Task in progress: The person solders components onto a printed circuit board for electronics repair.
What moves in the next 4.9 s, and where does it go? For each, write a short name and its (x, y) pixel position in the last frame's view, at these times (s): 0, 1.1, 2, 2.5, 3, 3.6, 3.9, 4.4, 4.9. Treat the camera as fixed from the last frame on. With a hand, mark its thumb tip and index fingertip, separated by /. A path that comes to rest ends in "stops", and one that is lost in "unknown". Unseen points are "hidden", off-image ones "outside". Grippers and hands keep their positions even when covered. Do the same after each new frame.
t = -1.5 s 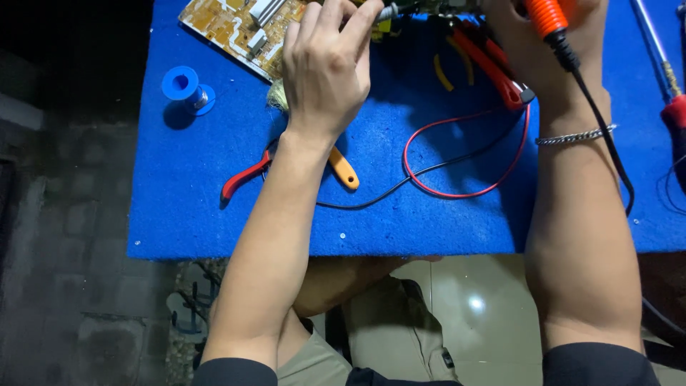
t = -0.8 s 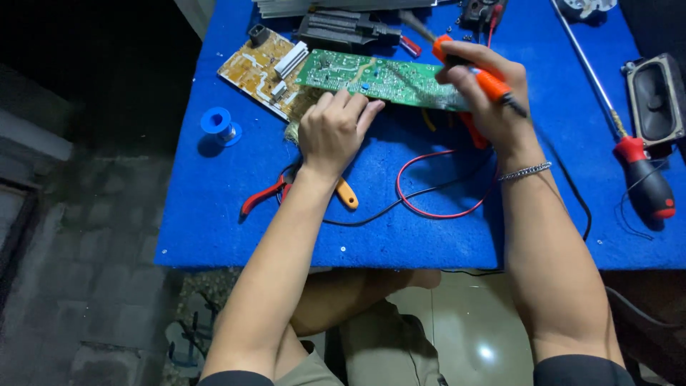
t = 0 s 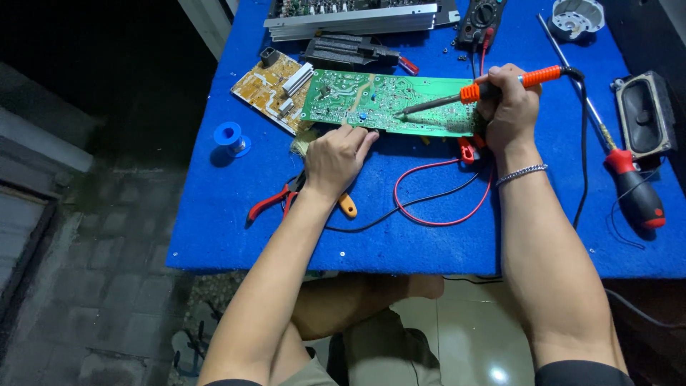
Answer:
right hand: (496, 70)/(487, 85) (495, 72)/(488, 87) (493, 73)/(483, 88) (493, 72)/(483, 87) (493, 73)/(483, 87) (491, 74)/(482, 88) (490, 78)/(482, 89) stops

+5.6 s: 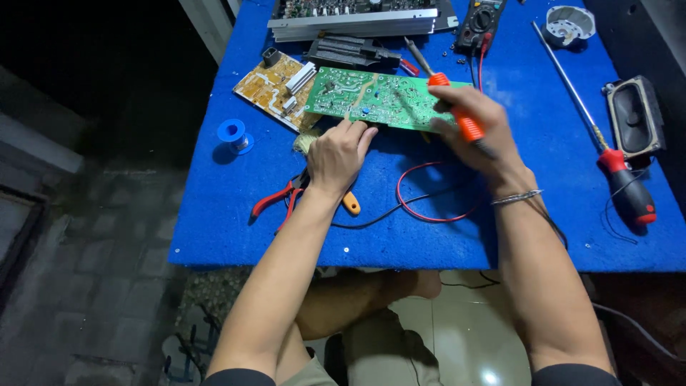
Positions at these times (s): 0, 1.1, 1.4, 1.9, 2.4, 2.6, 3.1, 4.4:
orange-handled soldering iron: (450, 101) (461, 77) (468, 72) (470, 72) (469, 72) (469, 72) (470, 72) (467, 79)
long green circuit board: (390, 100) (382, 83) (387, 83) (388, 85) (386, 83) (386, 83) (387, 82) (385, 88)
yellow-handled pliers: hidden (438, 129) (438, 129) (438, 129) (413, 127) (403, 126) (404, 125) (398, 129)
left hand: (375, 131)/(363, 134) (378, 134)/(374, 129) (419, 138)/(410, 129) (388, 145)/(387, 130) (401, 144)/(390, 134) (384, 122)/(377, 133) (383, 117)/(388, 136) (381, 114)/(384, 136)
right hand: (434, 123)/(435, 89) (443, 85)/(447, 53) (442, 87)/(457, 47) (444, 90)/(463, 45) (445, 89)/(462, 44) (444, 89)/(461, 44) (444, 88)/(459, 44) (440, 96)/(455, 52)

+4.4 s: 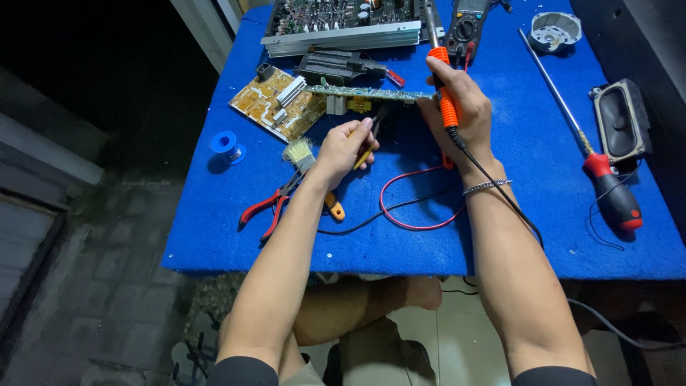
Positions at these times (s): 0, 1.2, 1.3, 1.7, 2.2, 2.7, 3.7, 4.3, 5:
orange-handled soldering iron: (444, 84) (484, 100) (484, 100) (482, 101) (481, 101) (485, 101) (489, 89) (419, 111) (465, 82)
long green circuit board: (371, 94) (390, 108) (390, 108) (391, 109) (390, 111) (390, 112) (390, 112) (385, 110) (383, 90)
yellow-handled pliers: (371, 133) (371, 152) (370, 153) (371, 155) (372, 159) (368, 167) (253, 164) (311, 158) (380, 133)
left hand: (368, 120)/(372, 141) (377, 136)/(375, 157) (376, 136)/(375, 157) (376, 136)/(374, 159) (375, 139)/(374, 161) (373, 150)/(368, 171) (265, 163)/(259, 167) (316, 160)/(309, 166) (389, 131)/(387, 138)
right hand: (420, 101)/(429, 58) (494, 81)/(484, 88) (495, 81)/(485, 87) (494, 82)/(483, 88) (493, 83)/(485, 88) (497, 82)/(487, 89) (504, 70)/(488, 81) (417, 146)/(402, 98) (448, 97)/(451, 67)

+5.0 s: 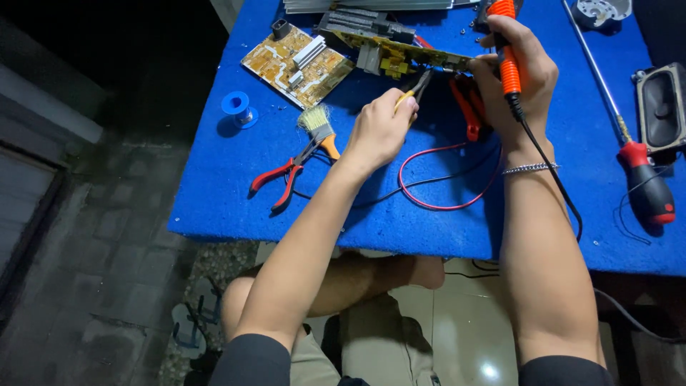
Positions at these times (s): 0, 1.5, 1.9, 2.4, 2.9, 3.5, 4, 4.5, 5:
orange-handled soldering iron: (505, 43) (495, 41) (494, 51) (540, 59) (533, 62) (529, 64) (526, 67) stops
long green circuit board: (405, 51) (398, 49) (408, 60) (421, 70) stops
yellow-handled pliers: (409, 96) (409, 98) (404, 117) (402, 120) (402, 121) (401, 121) stops
left hand: (410, 98)/(407, 106) (401, 80)/(407, 98) (398, 94)/(404, 112) (397, 101)/(400, 120) (398, 101)/(401, 120) (397, 102)/(401, 122) stops
right hand: (482, 61)/(492, 23) (475, 58)/(484, 27) (469, 60)/(478, 32) (566, 30)/(539, 52) (557, 33)/(537, 53) (552, 37)/(532, 55) (548, 40)/(529, 60) stops

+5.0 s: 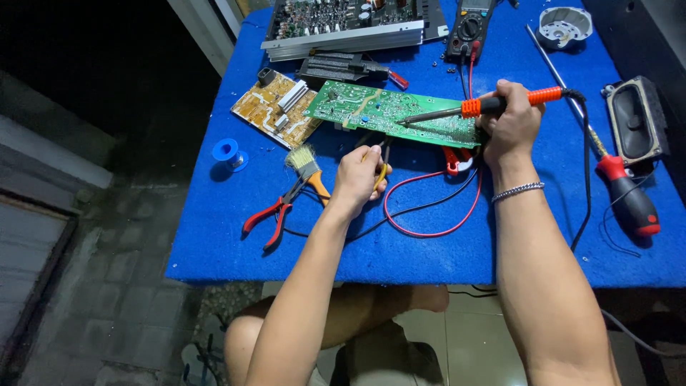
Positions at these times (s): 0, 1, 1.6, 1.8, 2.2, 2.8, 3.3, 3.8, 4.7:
orange-handled soldering iron: (491, 105) (489, 105) (484, 106) (482, 109) (480, 109) (480, 109) (477, 108) (484, 109) (477, 107)
yellow-handled pliers: (382, 165) (380, 166) (376, 170) (377, 170) (376, 172) (377, 172) (377, 173) (367, 169) (255, 178)
left hand: (376, 146)/(382, 164) (375, 147)/(381, 165) (372, 150)/(377, 168) (372, 150)/(377, 168) (372, 149)/(377, 169) (372, 150)/(376, 170) (373, 150)/(377, 170) (368, 161)/(365, 175) (259, 180)/(256, 186)
right hand: (506, 81)/(495, 99) (504, 83)/(492, 100) (498, 84)/(489, 100) (496, 85)/(485, 101) (493, 87)/(481, 105) (492, 87)/(481, 105) (491, 86)/(480, 104) (495, 86)/(486, 103) (490, 89)/(483, 94)

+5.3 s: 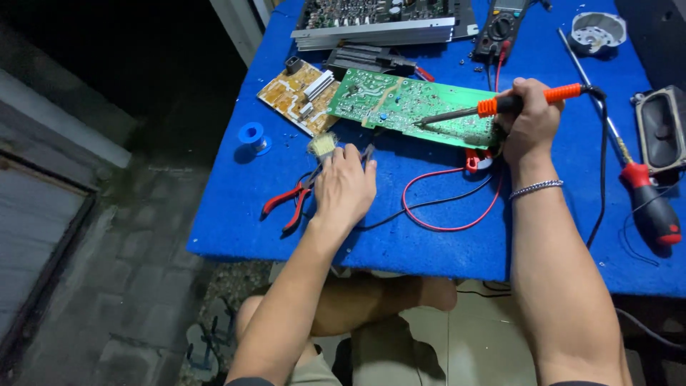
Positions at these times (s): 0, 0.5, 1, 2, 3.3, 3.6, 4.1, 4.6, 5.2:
left hand: (371, 159)/(353, 157) (386, 134)/(360, 92) (387, 131)/(361, 100) stops

